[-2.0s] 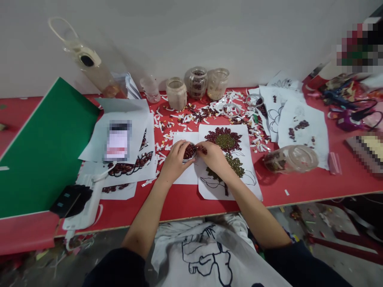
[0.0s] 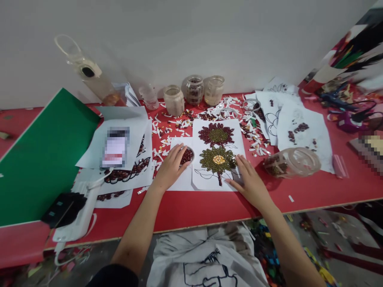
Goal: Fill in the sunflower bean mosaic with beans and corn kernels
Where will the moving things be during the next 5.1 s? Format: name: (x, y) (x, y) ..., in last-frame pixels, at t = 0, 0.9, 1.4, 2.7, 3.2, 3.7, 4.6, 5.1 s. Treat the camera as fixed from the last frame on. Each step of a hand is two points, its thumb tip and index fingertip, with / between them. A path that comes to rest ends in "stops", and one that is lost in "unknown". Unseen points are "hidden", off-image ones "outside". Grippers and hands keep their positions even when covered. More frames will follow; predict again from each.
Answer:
white tape roll: (252, 106) (252, 106) (252, 106) (234, 106) (235, 124) (208, 147) (213, 156) (218, 151)
left hand: (190, 162)/(189, 146) (190, 164)/(191, 148) (196, 172)/(193, 155) (194, 174)/(189, 151) (191, 163)/(187, 149) (206, 154)/(206, 145) (210, 163)/(211, 155) (212, 166)/(206, 151)
right hand: (228, 179)/(235, 156) (227, 177)/(235, 155) (226, 177)/(234, 155) (233, 110)/(231, 109) (232, 129)/(231, 132) (218, 151)/(214, 155) (227, 149)/(219, 154) (230, 143)/(224, 150)

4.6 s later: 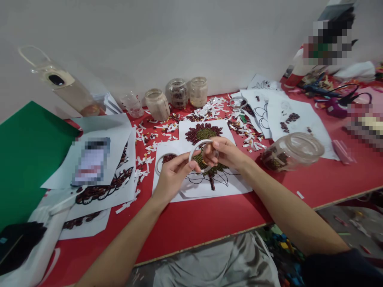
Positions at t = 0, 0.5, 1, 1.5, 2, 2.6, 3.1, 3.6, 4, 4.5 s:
white tape roll: (202, 156) (207, 150) (207, 149) (215, 145) (217, 142) (205, 151) (199, 151) (201, 144) stops
left hand: (196, 162)/(199, 154) (199, 165)/(192, 150) (198, 164)/(195, 160) (199, 165)/(198, 166) (161, 144)/(157, 131) (193, 157)/(192, 156) (186, 153)/(188, 152) (198, 174)/(196, 171) (194, 172)/(195, 175) (191, 171)/(192, 173)
right hand: (214, 143)/(207, 152) (216, 136)/(212, 146) (217, 135)/(212, 146) (222, 127)/(207, 138) (224, 124)/(212, 134) (214, 136)/(200, 147) (210, 147)/(200, 143) (213, 138)/(208, 143) stops

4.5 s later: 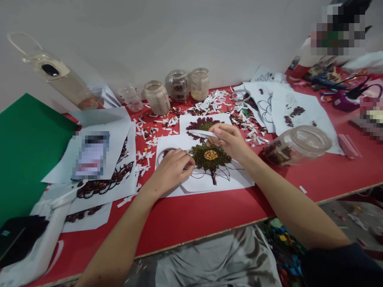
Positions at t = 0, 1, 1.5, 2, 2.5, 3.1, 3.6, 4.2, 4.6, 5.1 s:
left hand: (192, 165)/(193, 168) (195, 165)/(193, 167) (198, 166)/(197, 170) (198, 166)/(198, 168) (197, 166)/(200, 167) (198, 164)/(200, 168) (202, 166)/(202, 167) (197, 165)/(199, 166) stops
right hand: (214, 129)/(209, 138) (215, 126)/(212, 136) (214, 128)/(211, 138) (214, 127)/(212, 138) (214, 127)/(215, 138) stops

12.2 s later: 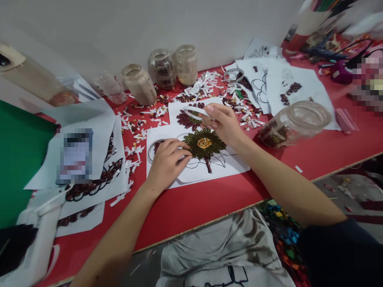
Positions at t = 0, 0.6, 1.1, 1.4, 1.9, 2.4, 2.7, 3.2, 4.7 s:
white tape roll: (195, 113) (195, 113) (196, 114) (195, 113) (196, 112) (196, 112) (198, 110) (202, 109) (202, 108)
left hand: (190, 154)/(192, 157) (192, 155)/(194, 158) (195, 158)/(196, 159) (197, 158)/(197, 158) (197, 159)/(198, 160) (196, 157)/(197, 158) (205, 156)/(205, 157) (213, 153)/(214, 155) (212, 157)/(213, 154)
right hand: (207, 107)/(210, 121) (206, 108)/(207, 120) (206, 108)/(210, 121) (206, 107)/(209, 121) (208, 106)/(209, 120) (207, 106)/(210, 120) (209, 104)/(211, 118) (212, 101)/(215, 117) (211, 102)/(213, 117)

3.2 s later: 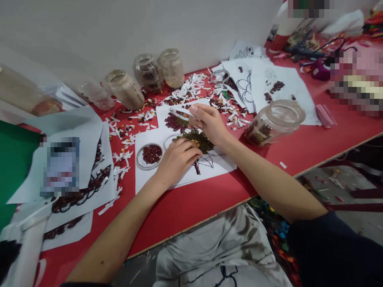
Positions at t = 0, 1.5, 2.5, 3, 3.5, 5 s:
left hand: (200, 155)/(201, 157) (198, 159)/(200, 156) (198, 161)/(199, 159) (199, 161)/(200, 159) stops

